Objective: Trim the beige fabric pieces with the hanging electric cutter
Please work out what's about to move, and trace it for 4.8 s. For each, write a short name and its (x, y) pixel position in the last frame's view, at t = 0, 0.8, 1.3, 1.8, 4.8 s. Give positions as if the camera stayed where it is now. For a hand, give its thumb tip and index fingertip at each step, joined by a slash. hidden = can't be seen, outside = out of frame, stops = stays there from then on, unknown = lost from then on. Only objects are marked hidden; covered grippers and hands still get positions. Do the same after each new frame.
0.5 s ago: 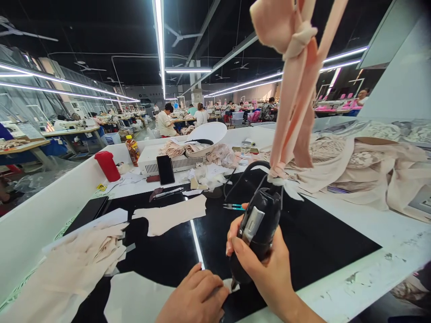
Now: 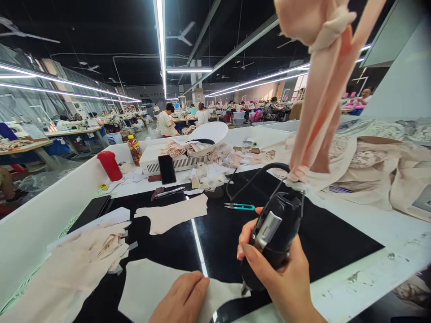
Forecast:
black electric cutter: (273, 235) (288, 254) (292, 257) (266, 229) (228, 213)
beige fabric piece: (168, 289) (177, 290) (178, 291) (179, 292) (179, 287)
left hand: (199, 299)/(208, 279) (214, 310)/(216, 289) unknown
right hand: (240, 239)/(255, 234) (248, 253)/(270, 232) (256, 252)/(270, 232) (237, 232)/(251, 213) (204, 227)/(217, 216)

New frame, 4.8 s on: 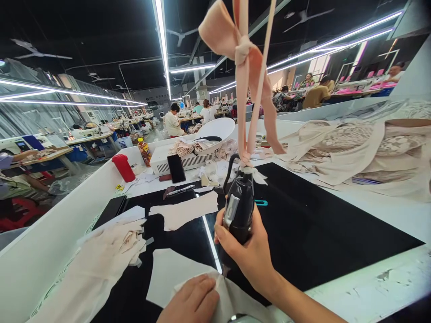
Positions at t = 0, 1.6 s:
black electric cutter: (239, 208) (260, 229)
beige fabric piece: (195, 280) (184, 293)
left hand: (217, 314)/(215, 294) (225, 300)/(235, 299)
right hand: (215, 222)/(229, 212) (229, 234)/(244, 215)

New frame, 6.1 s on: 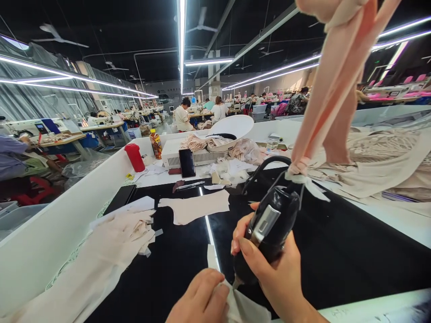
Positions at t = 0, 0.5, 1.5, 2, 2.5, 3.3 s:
black electric cutter: (268, 230) (271, 231) (261, 223) (254, 219) (247, 214) (248, 214)
beige fabric piece: (232, 301) (228, 301) (222, 292) (222, 289) (224, 289) (220, 287)
left hand: (219, 296)/(227, 292) (214, 288)/(220, 281) (227, 309)/(228, 286) (223, 297)/(226, 288) (220, 294)/(226, 289) (207, 282)/(216, 275)
right hand: (237, 232)/(253, 214) (236, 233)/(254, 214) (230, 226)/(246, 209) (225, 220)/(240, 206) (220, 215)/(235, 203) (219, 215)/(235, 203)

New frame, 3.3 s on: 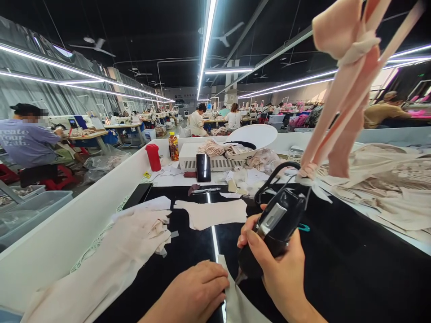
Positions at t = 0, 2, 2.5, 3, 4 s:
black electric cutter: (274, 228) (352, 213) stops
beige fabric piece: (237, 302) hidden hidden (195, 244) (206, 214)

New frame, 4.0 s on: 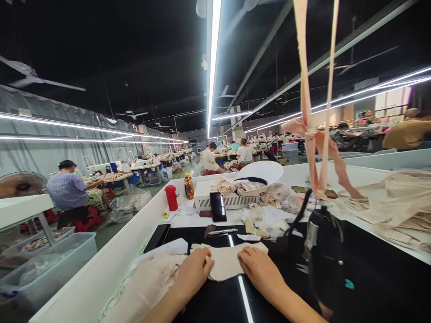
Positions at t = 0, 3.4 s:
left hand: (209, 261)/(211, 258) outside
right hand: (243, 258)/(239, 265) outside

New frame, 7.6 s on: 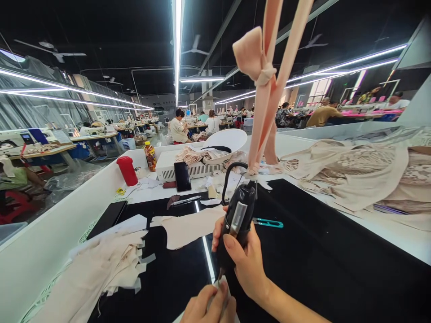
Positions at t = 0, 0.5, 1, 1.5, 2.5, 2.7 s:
black electric cutter: (238, 221) (236, 222) (246, 213) (265, 226) (273, 232) (271, 232)
beige fabric piece: hidden hidden (206, 278) (183, 301) (187, 297) (187, 297)
right hand: (222, 231)/(224, 225) (220, 229)/(222, 224) (224, 219)/(232, 211) (241, 229)/(251, 218) (246, 238)/(255, 231) (246, 237)/(255, 231)

